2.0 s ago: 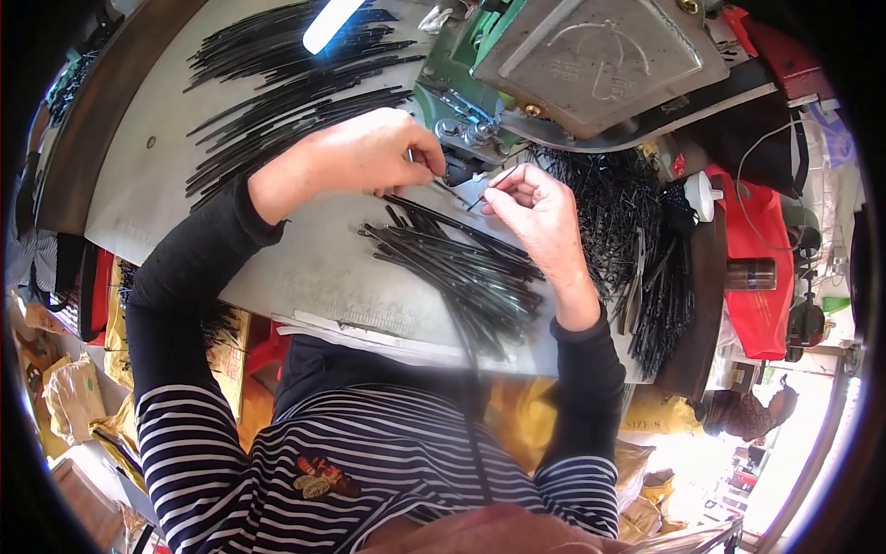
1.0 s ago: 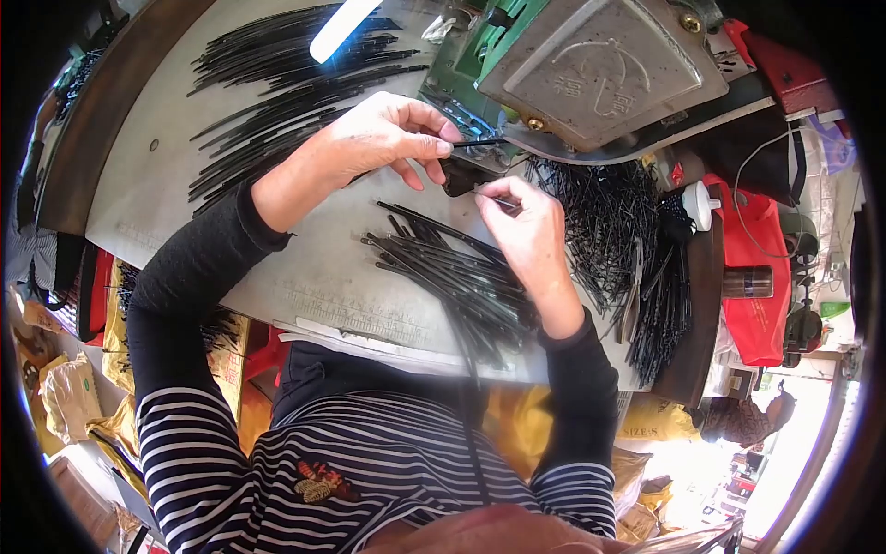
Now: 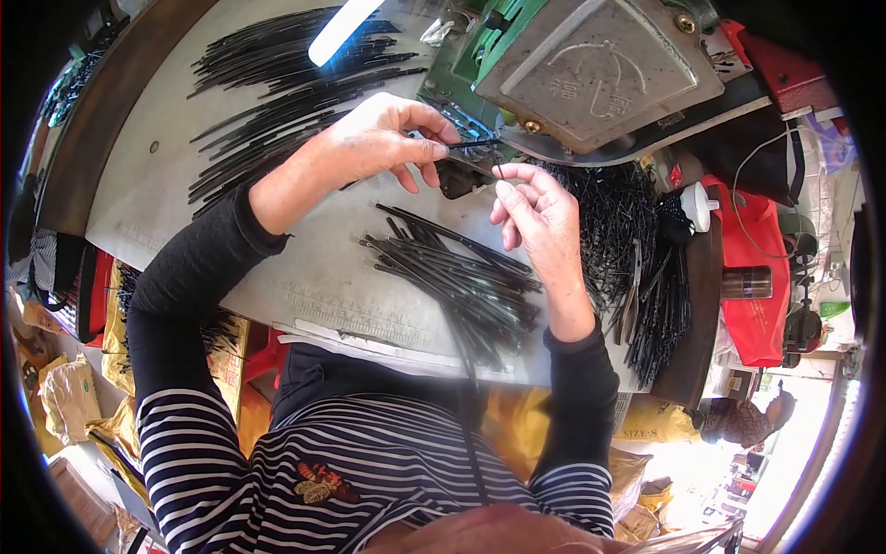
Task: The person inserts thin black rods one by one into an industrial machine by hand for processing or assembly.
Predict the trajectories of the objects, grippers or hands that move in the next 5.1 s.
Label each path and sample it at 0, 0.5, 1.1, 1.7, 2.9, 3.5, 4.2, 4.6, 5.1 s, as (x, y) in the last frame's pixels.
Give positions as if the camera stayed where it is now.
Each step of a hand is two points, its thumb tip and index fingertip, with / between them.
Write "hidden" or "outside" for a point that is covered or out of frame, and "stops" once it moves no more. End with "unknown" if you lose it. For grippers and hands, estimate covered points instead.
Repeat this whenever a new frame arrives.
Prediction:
short black rod: (467, 144) (467, 143) (497, 179) (517, 210) (505, 224) (482, 234) (469, 248) (474, 242) (478, 237)
small black wire link: (500, 173) (498, 167) (525, 191) (520, 171) hidden hidden (473, 184) (481, 174) (488, 165)
long black rod: hidden hidden hidden hidden hidden (327, 110) (386, 193) (394, 195) (399, 190)
left hand: (447, 151)/(454, 144) (450, 149)/(452, 146) (477, 197)/(476, 209) (348, 91)/(343, 92) (367, 100)/(363, 93) (357, 100)/(353, 98) (454, 155)/(456, 129) (466, 159)/(462, 132) (474, 162)/(472, 128)
right hand: (502, 186)/(494, 176) (501, 183)/(493, 172) (563, 171)/(553, 161) (547, 169)/(530, 164) (523, 174)/(504, 178) (494, 190)/(474, 197) (467, 205)/(453, 188) (472, 198)/(459, 183) (477, 192)/(466, 177)

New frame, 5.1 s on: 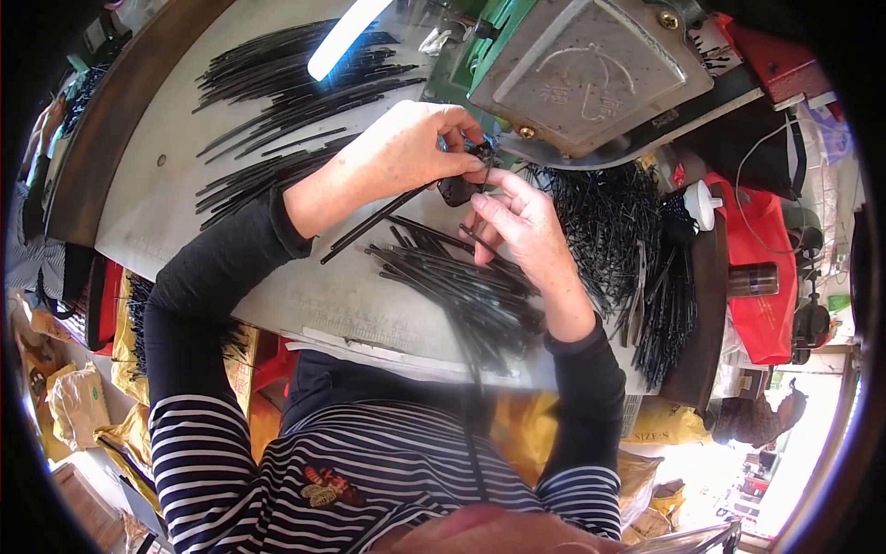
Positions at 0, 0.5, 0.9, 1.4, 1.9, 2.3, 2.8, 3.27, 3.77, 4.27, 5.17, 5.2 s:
short black rod: (480, 244) (481, 244) (485, 214) (489, 178) (484, 148) (486, 148) (522, 237) hidden hidden hidden hidden hidden
long black rod: (403, 199) (396, 199) (433, 205) (452, 170) (450, 141) (452, 141) (497, 221) (427, 317) stops
short black rod: hidden hidden hidden hidden hidden hidden hidden (399, 150) (392, 145) (397, 188) (425, 183) (424, 183)
small black wire link: hidden hidden hidden hidden hidden hidden hidden hidden (529, 196) (503, 208) (482, 191) (481, 191)
left hand: (474, 169)/(471, 136) (483, 159)/(462, 177) (477, 190)/(451, 199) (470, 176)/(444, 188) (470, 136)/(453, 155) (469, 139)/(450, 157) (479, 202)/(456, 215) (392, 154)/(382, 137) (400, 145)/(392, 135) (430, 175)/(419, 176) (459, 172)/(451, 185) (459, 172)/(451, 184)
right hand: (478, 199)/(467, 185) (481, 195)/(463, 186) (475, 210)/(462, 208) (537, 176)/(519, 172) (553, 167)/(534, 162) unknown

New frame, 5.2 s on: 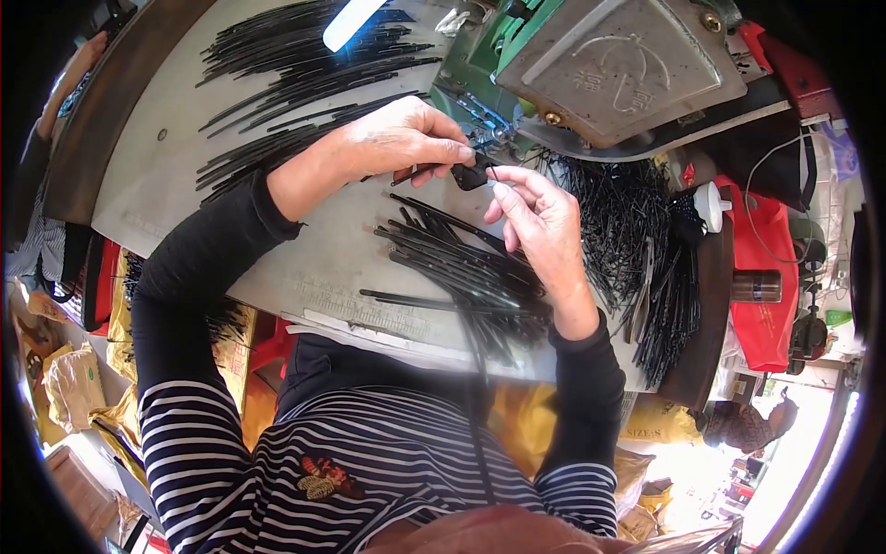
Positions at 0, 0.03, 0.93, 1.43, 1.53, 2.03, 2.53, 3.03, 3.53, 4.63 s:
short black rod: (436, 165) (436, 164) (456, 144) (459, 145) (483, 153) (512, 206) (521, 218) (483, 236) (496, 232) (516, 245)
small black wire link: (494, 176) (494, 175) (511, 158) (496, 160) (514, 158) (532, 166) (512, 165) (491, 164) (505, 152) (509, 148)
long black rod: hidden hidden hidden hidden hidden hidden (320, 86) (385, 164) (397, 161) (401, 162)
left hand: (472, 155)/(463, 168) (473, 155)/(463, 167) (493, 137)/(482, 154) (484, 133)/(472, 153) (497, 140)/(485, 157) (404, 115)/(394, 105) (355, 82)/(348, 81) (435, 144)/(445, 132) (452, 146)/(451, 128) (456, 143)/(460, 126)
right hand: (499, 191)/(489, 176) (499, 190)/(489, 175) (516, 175)/(506, 163) (509, 170)/(496, 161) (529, 173)/(519, 156) (559, 158)/(542, 157) (549, 159)/(528, 162) (489, 179)/(470, 175) (502, 169)/(478, 166) (506, 167)/(482, 162)

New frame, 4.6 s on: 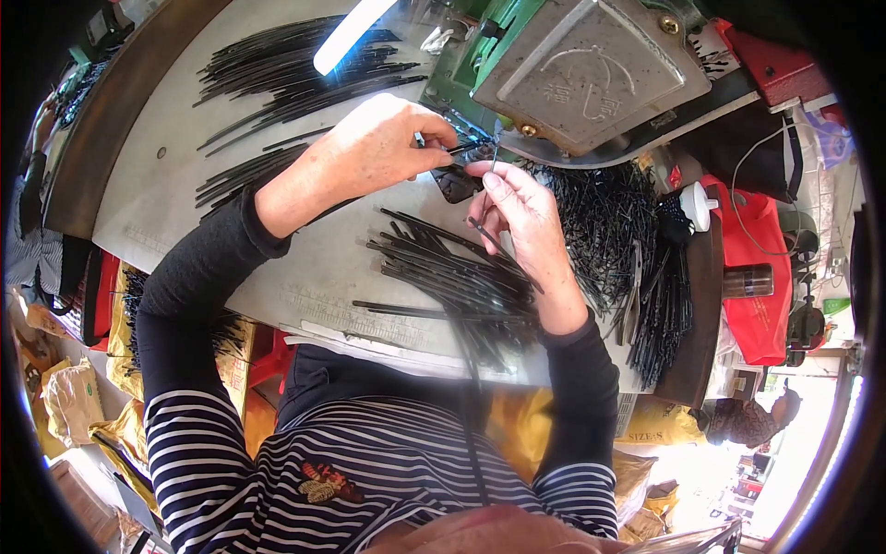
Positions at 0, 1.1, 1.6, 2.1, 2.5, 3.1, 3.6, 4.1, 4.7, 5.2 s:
short black rod: (504, 253) (488, 244) (489, 244) (506, 257) (510, 255) (483, 189) (490, 188) (488, 164) (485, 151) (483, 146)
long black rod: (392, 177) (394, 189) (395, 187) (392, 171) (392, 170) (432, 211) (426, 206) (442, 149) (443, 140) (441, 136)
left hand: (443, 158)/(447, 142) (451, 166)/(444, 165) (450, 165)/(443, 165) (452, 159)/(444, 171) (458, 159)/(450, 172) (451, 204)/(441, 211) (462, 208)/(433, 220) (449, 146)/(428, 164) (449, 135)/(433, 155) (452, 129)/(436, 150)
right hand: (492, 179)/(469, 175) (489, 182)/(465, 179) (490, 180)/(467, 180) (490, 180)/(466, 182) (494, 179)/(466, 183) (456, 218)/(445, 227) (491, 189)/(475, 179) (541, 165)/(522, 167) stops

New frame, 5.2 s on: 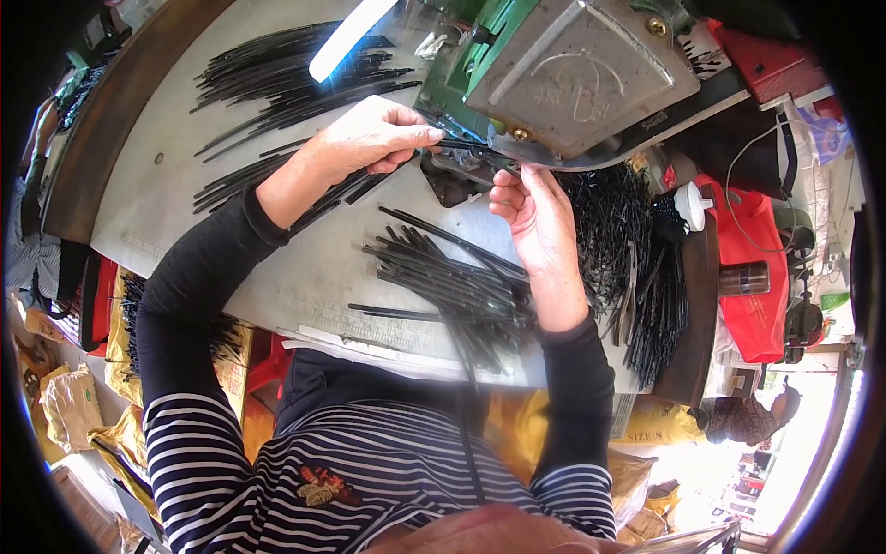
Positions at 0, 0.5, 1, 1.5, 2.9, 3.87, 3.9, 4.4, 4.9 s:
short black rod: hidden hidden hidden hidden (404, 157) (388, 182) (393, 182) (407, 179) (432, 165)
small black wire link: hidden hidden hidden hidden (538, 190) (477, 205) (471, 204) (468, 197) (485, 181)
left hand: (446, 133)/(431, 155) (454, 133)/(440, 154) (461, 134)/(445, 153) (456, 136)/(440, 153) (383, 161)/(379, 152) (416, 173)/(414, 166) (420, 174)/(418, 170) (427, 169)/(439, 174) (458, 153)/(450, 169)
right hand: (534, 168)/(515, 166) (540, 166)/(519, 161) (544, 166)/(524, 161) (538, 166)/(520, 159) (547, 210)/(548, 190) (488, 218)/(473, 206) (481, 216)/(465, 203) (475, 210)/(462, 198) (491, 199)/(479, 184)

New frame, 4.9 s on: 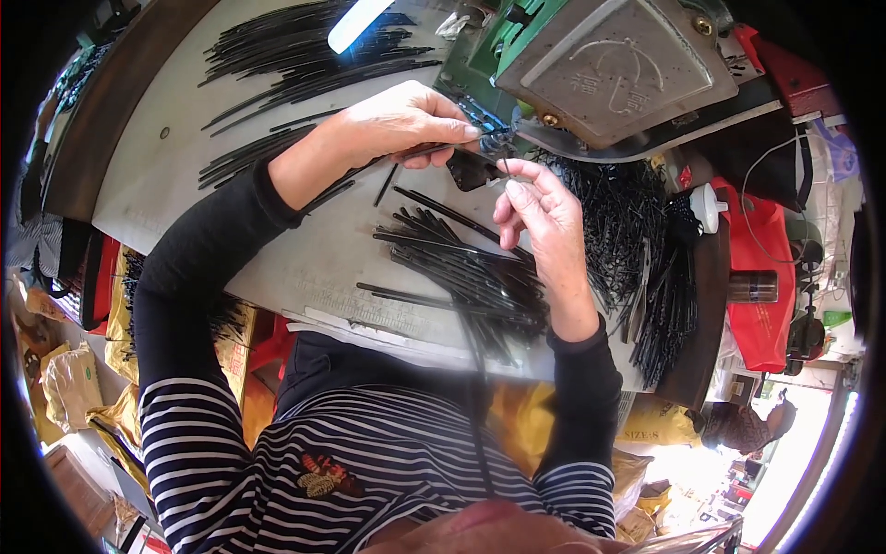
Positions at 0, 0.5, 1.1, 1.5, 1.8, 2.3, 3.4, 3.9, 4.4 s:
short black rod: (451, 147) (466, 137) (468, 135) (468, 136) (469, 136) (471, 135) (506, 194) (511, 211) (535, 237)
small black wire link: (505, 166) (510, 159) (510, 158) (509, 158) (509, 157) (510, 157) (544, 165) (544, 166) hidden
long black rod: hidden hidden hidden hidden hidden hidden hidden (332, 88) (374, 128)
left hand: (479, 136)/(469, 152) (489, 133)/(476, 150) (492, 128)/(476, 147) (491, 129)/(476, 149) (490, 130)/(476, 149) (491, 131)/(476, 150) (454, 136)/(444, 137) (382, 88)/(379, 72) (431, 117)/(428, 103)

